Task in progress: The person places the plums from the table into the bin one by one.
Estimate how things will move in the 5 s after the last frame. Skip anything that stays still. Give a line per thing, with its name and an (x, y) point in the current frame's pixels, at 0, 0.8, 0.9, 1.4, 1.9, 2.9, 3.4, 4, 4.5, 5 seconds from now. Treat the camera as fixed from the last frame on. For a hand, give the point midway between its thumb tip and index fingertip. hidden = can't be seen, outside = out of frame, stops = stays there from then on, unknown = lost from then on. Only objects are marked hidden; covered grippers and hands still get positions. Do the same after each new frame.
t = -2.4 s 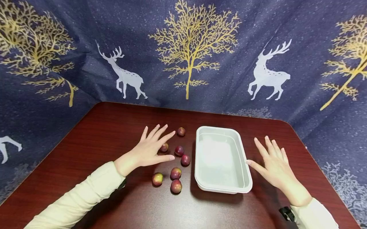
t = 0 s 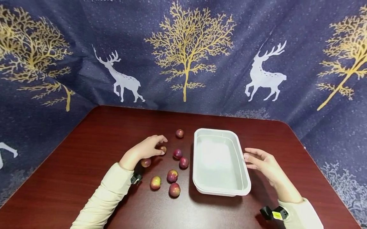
dark red plum: (163, 150) (164, 150) (165, 151) (164, 151) (164, 151) (167, 144) (173, 144) (183, 147) (196, 148) (207, 151)
left hand: (164, 148) (165, 150) (165, 150) (165, 151) (164, 152) (167, 145) (174, 144) (183, 146) (196, 148) (207, 151)

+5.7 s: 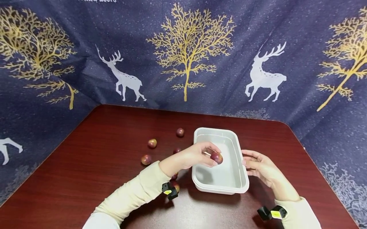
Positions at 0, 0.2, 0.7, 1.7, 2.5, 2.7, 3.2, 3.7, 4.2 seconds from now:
dark red plum: (217, 158) (220, 163) (224, 169) (228, 184) stops
left hand: (217, 160) (221, 164) (225, 172) (227, 177) (227, 166) (223, 160) (205, 140) (185, 126) (168, 123)

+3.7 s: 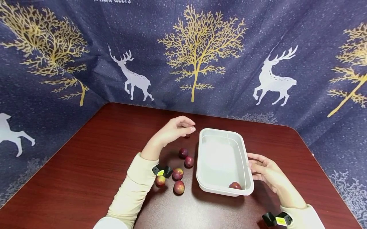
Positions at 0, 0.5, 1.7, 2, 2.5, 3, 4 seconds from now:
left hand: (193, 127) (176, 123) (166, 129) (165, 132) (166, 136) (164, 140) (167, 139)

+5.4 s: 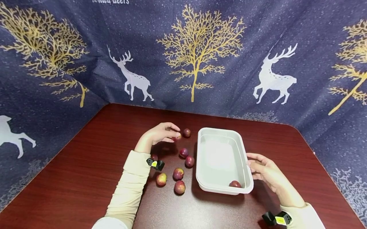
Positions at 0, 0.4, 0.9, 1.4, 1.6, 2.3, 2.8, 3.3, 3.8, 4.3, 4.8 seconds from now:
red and yellow plum: (177, 136) (179, 136) (183, 137) (190, 140) (193, 142) (203, 148) (209, 155) (215, 162) (216, 165) (216, 168) (216, 170)
left hand: (178, 133) (180, 134) (183, 134) (191, 137) (195, 139) (205, 147) (213, 155) (219, 162) (220, 166) (221, 169) (221, 172)

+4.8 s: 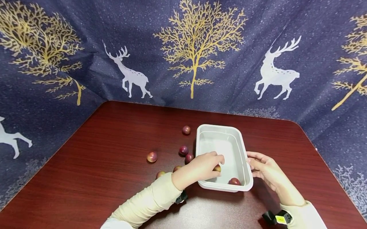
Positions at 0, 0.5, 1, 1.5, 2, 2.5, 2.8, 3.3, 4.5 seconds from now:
red and yellow plum: (216, 170) (221, 181) stops
left hand: (221, 170) (220, 170) (221, 165) (214, 151) (204, 139) (193, 133) (187, 134) (184, 142) (185, 150)

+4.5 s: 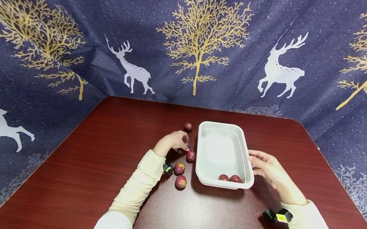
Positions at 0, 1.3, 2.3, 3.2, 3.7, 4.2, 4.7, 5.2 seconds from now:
purple-red plum with a yellow patch: (186, 146) (192, 129) (221, 147) (234, 162) (232, 161) (218, 164) stops
left hand: (187, 147) (192, 128) (221, 146) (236, 160) (235, 159) (232, 155) (220, 137) (200, 116)

